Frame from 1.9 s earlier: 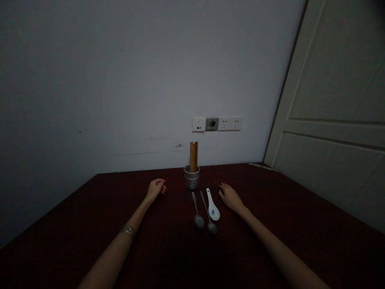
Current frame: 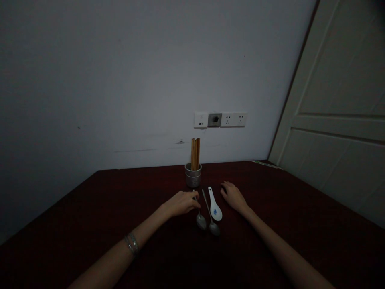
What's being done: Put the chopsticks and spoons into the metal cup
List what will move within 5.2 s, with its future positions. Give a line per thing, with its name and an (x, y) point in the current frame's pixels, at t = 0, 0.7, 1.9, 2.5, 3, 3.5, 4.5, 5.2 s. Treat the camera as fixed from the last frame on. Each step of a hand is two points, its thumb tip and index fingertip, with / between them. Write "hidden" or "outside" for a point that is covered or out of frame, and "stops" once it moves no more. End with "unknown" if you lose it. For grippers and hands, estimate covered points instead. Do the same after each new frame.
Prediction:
shorter metal spoon: (199, 213) (196, 188) (191, 178) (192, 178) (195, 149) (190, 157) (189, 163) (190, 163)
left hand: (196, 208)/(201, 209) (195, 191)/(200, 189) (193, 181)/(192, 182) (195, 184)/(194, 183) (186, 172)/(179, 162) (194, 176)/(182, 163) (195, 179)/(188, 167) (195, 179)/(188, 167)
right hand: (222, 189)/(221, 185) (222, 189)/(220, 185) (212, 162)/(209, 162) (194, 161)/(193, 163) (198, 128)/(199, 130) (192, 141)/(192, 142) (190, 154)/(190, 154) (196, 152)/(193, 149)

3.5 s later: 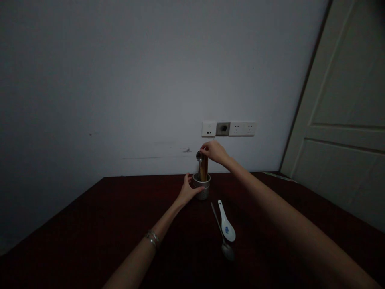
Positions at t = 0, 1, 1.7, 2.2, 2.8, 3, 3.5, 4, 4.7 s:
left hand: (203, 188)/(189, 172) (204, 191)/(196, 177) (204, 190)/(196, 177) (195, 179)/(183, 167) (196, 176)/(196, 178) (207, 202)/(207, 206) (217, 217)/(213, 220) (220, 217)/(214, 217) (221, 218)/(215, 215)
right hand: (201, 151)/(201, 152) (198, 163)/(198, 164) (205, 162)/(201, 159) (230, 179)/(227, 176) (232, 201)/(228, 199) stops

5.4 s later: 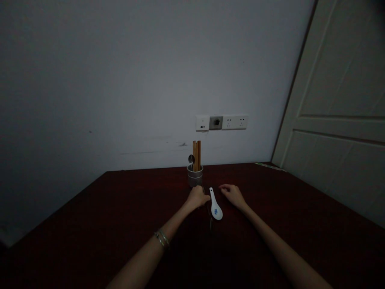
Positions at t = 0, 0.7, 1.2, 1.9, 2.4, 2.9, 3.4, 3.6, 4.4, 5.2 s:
long thin-handled metal spoon: (209, 210) (206, 196) (197, 189) (202, 188) (198, 165) (211, 164) (209, 166) (206, 170) (202, 156) (197, 161)
left hand: (208, 197)/(206, 203) (205, 182)/(205, 186) (196, 171)/(196, 176) (192, 165)/(191, 172) (183, 157)/(184, 160) (195, 165)/(196, 171) (208, 192)/(209, 193) (208, 196)/(207, 197) (189, 180)/(189, 178) (200, 178)/(186, 162)
right hand: (222, 189)/(219, 188) (211, 164)/(207, 165) (196, 183)/(194, 189) (202, 189)/(200, 192) (194, 174)/(190, 175) (212, 165)/(208, 165) (210, 165)/(205, 166) (206, 168)/(204, 167) (201, 152)/(202, 154) (197, 157)/(198, 158)

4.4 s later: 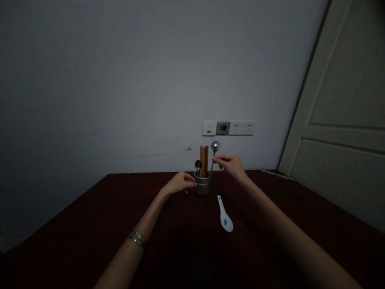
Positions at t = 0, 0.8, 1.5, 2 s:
long thin-handled metal spoon: (213, 162) (204, 166) (204, 172) (204, 172)
left hand: (198, 187)/(197, 184) (207, 185)/(193, 167) (208, 186)/(200, 172) (208, 186)/(200, 172)
right hand: (212, 159)/(212, 160) (205, 162)/(205, 164) (204, 169)/(204, 170) (204, 168)/(204, 169)

